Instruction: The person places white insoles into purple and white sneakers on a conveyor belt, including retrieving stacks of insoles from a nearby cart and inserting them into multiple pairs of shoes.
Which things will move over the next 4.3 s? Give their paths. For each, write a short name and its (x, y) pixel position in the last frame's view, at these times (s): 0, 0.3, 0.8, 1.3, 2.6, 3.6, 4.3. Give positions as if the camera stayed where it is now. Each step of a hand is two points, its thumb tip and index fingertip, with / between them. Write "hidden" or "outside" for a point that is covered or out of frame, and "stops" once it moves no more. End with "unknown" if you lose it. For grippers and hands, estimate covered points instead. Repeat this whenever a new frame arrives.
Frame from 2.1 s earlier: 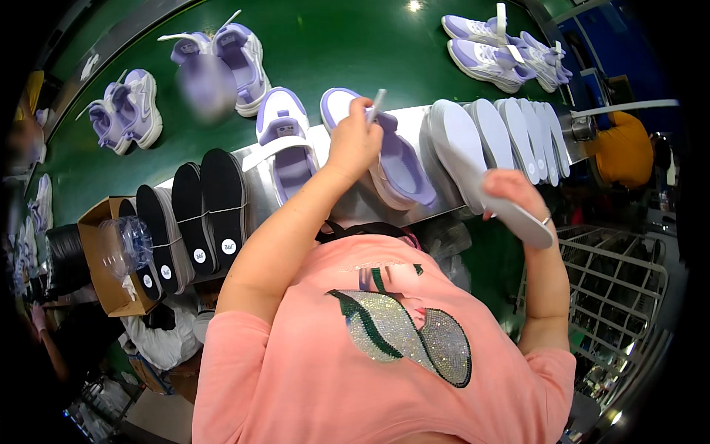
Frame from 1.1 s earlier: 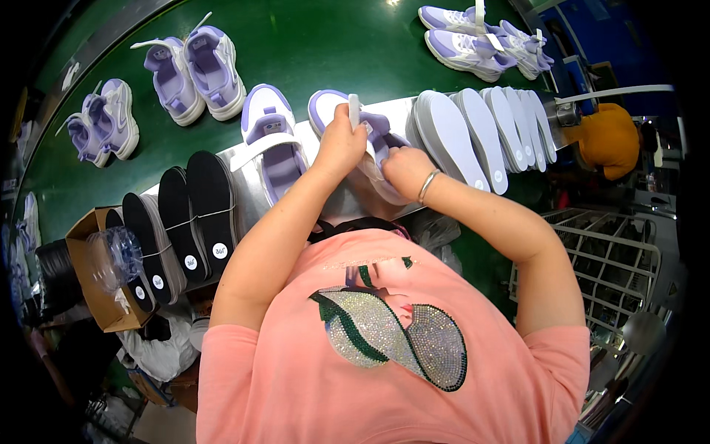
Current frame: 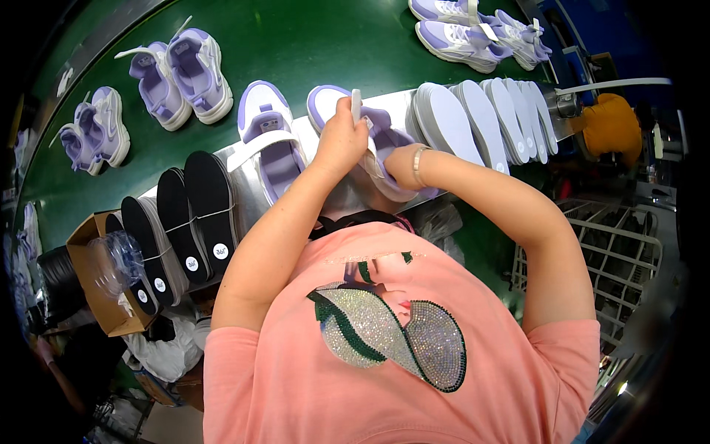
purple and white sneaker: (367, 142) (372, 146) (365, 146) (369, 146) (283, 32) stops
purple and white sneaker: (458, 46) (458, 46) (458, 46) (458, 46) (456, 38) (405, 5) (385, 133)
purple and white sneaker: (446, 10) (446, 10) (446, 10) (446, 10) (451, 6) outside (425, 104)
white insole: (387, 147) (397, 158) (393, 165) (396, 162) (293, 28) stops
left hand: (363, 120)/(351, 102) (370, 125)/(358, 108) (363, 137)/(352, 121) (368, 134)/(356, 109) (337, 61)/(340, 60) (545, 185)/(537, 180) (360, 174)/(346, 160)
right hand: (402, 183)/(403, 178) (420, 200)/(418, 190) (430, 208)/(420, 192) (422, 199)/(413, 191) (492, 54)/(494, 44) (442, 20)/(446, 23) (421, 146)/(426, 140)

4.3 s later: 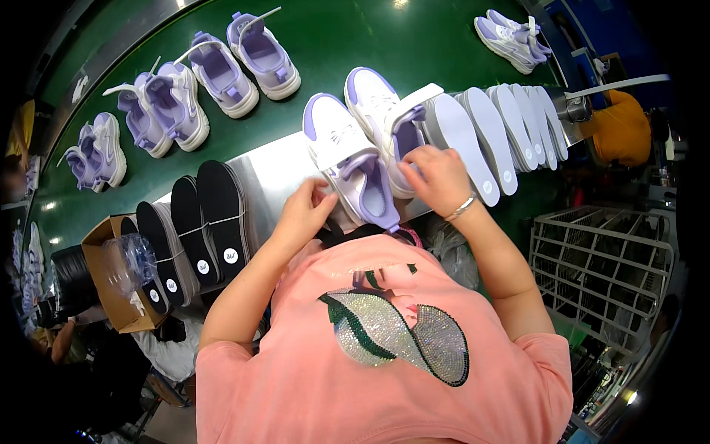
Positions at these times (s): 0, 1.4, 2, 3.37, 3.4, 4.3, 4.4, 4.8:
purple and white sneaker: (349, 161) (362, 159) (351, 154) (357, 152) (357, 152) (347, 152) (334, 151) (365, 128)
purple and white sneaker: (388, 128) (415, 122) (415, 122) (415, 122) (415, 122) (415, 122) (421, 123) (424, 131)
white insole: (463, 142) (472, 135) (363, 151) hidden hidden (354, 179) (338, 177) (336, 162)
left hand: (337, 201)/(327, 186) (356, 121)/(356, 125) (340, 113)/(341, 121) (345, 115)/(340, 125) (345, 114)/(340, 125) (324, 113)/(319, 119) (305, 108)/(302, 114) (431, 131)/(411, 88)
right hand: (398, 171)/(406, 164) (468, 151)/(481, 140) (375, 172)/(379, 169) (382, 185)/(378, 180) (384, 186)/(380, 180) (418, 176)/(416, 165) (439, 171)/(441, 161) (472, 146)/(476, 135)

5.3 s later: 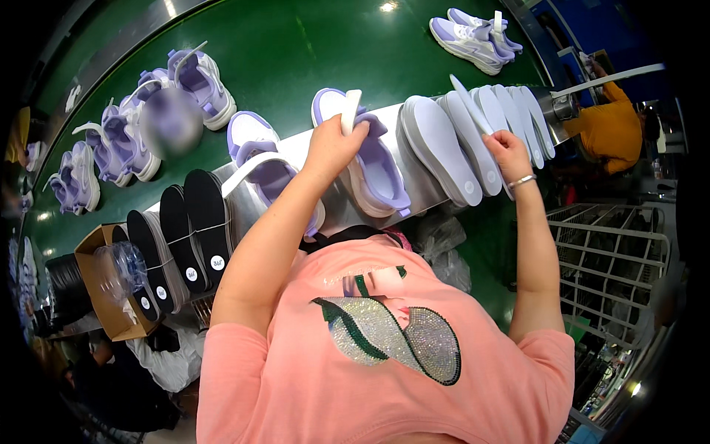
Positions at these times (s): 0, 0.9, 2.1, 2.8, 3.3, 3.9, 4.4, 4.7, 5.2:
purple and white sneaker: (270, 172) (270, 172) (270, 172) (270, 172) (270, 172) (270, 172) (270, 172) (270, 172) (303, 143)
purple and white sneaker: (362, 153) (363, 155) (372, 155) (361, 162) (361, 161) (369, 162) (372, 160) (375, 157) (345, 137)
white insole: (277, 184) (277, 184) (277, 184) (277, 184) (277, 184) (277, 184) (277, 184) (277, 184) (307, 168)
white insole: (477, 120) (392, 164) (392, 163) (387, 175) (386, 174) (390, 167) (394, 174) (400, 176) (359, 153)
left hand: (364, 125)/(351, 128) (367, 130)/(355, 128) (372, 131)/(360, 128) (359, 151)/(355, 144) (357, 162)/(355, 151) (375, 142)/(367, 141) (374, 133)/(373, 145) (385, 143)/(370, 137) (366, 173)/(330, 177)
right hand: (482, 142)/(489, 147) (411, 191)/(412, 186) (410, 206)/(409, 197) (404, 217)/(403, 206) (402, 200)/(400, 201) (397, 196)/(394, 195) (413, 217)/(410, 206) (414, 215)/(413, 208) (362, 209)/(365, 200)

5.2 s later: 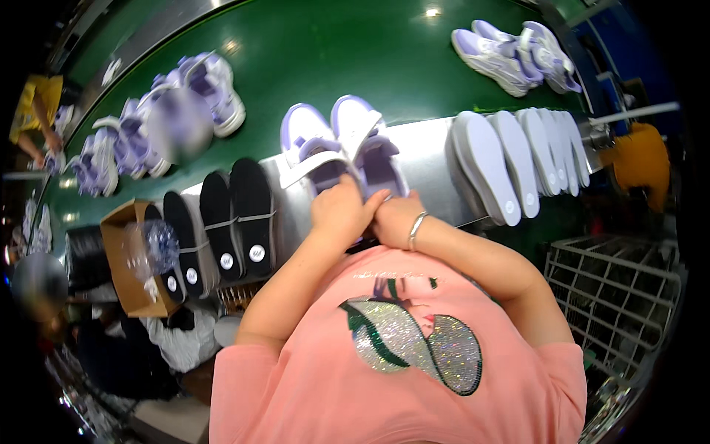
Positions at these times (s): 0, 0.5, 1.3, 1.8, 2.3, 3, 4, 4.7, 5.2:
purple and white sneaker: (316, 159) (279, 82) stops
purple and white sneaker: (369, 148) (336, 86) (338, 63) stops
purple and white sneaker: (491, 63) (491, 63) (491, 69) (488, 43) (392, 140) (392, 160) (400, 164) (405, 164) (406, 162)
purple and white sneaker: (505, 46) (505, 46) (507, 48) (521, 44) (442, 104) (460, 146) stops
white insole: (326, 178) (307, 135) (283, 81) stops
white insole: (379, 170) (368, 128) (347, 58) stops
white insole: (491, 165) (491, 165) (491, 165) (491, 165) (491, 165) (501, 157) (416, 167) (420, 166) (427, 176)
left hand: (383, 194)/(346, 193) (309, 93)/(293, 93) (370, 188)/(369, 172) (379, 161)/(372, 140) (330, 109)/(329, 103) (395, 128)/(385, 123) (404, 171)/(391, 155) (410, 174)/(400, 156) (414, 175)/(403, 156)
right hand: (376, 228)/(381, 218) (433, 153)/(430, 138) (527, 100)/(528, 85) (510, 58)/(515, 61) (454, 176)/(471, 155) (499, 173)/(508, 169) (426, 196)/(427, 189) (427, 197)/(427, 193) (409, 189)/(405, 178)

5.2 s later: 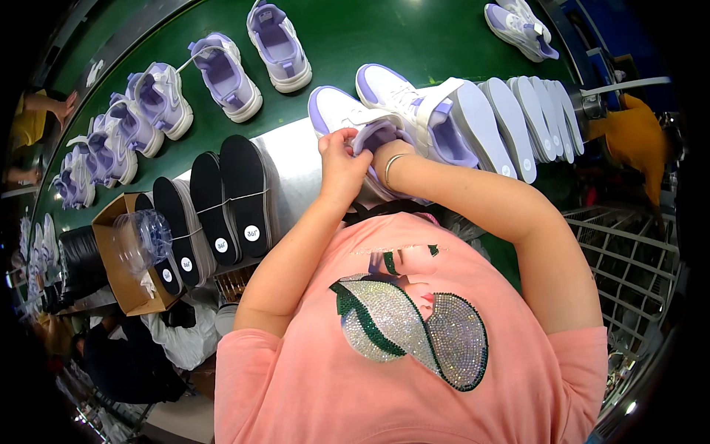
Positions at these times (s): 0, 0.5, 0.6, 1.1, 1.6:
purple and white sneaker: (359, 140) (369, 139) (370, 140) (369, 141) (379, 138)
white insole: (384, 153) (393, 162) (393, 162) (392, 168) (395, 157)
left hand: (367, 153)/(354, 134) (372, 152)/(360, 133) (372, 153)/(360, 132) (367, 163)/(354, 138) (364, 112)/(364, 108)
right hand: (368, 168)/(364, 156) (412, 205)/(411, 194) (411, 203)/(406, 187) (417, 200)/(408, 181) (424, 168)/(420, 155)

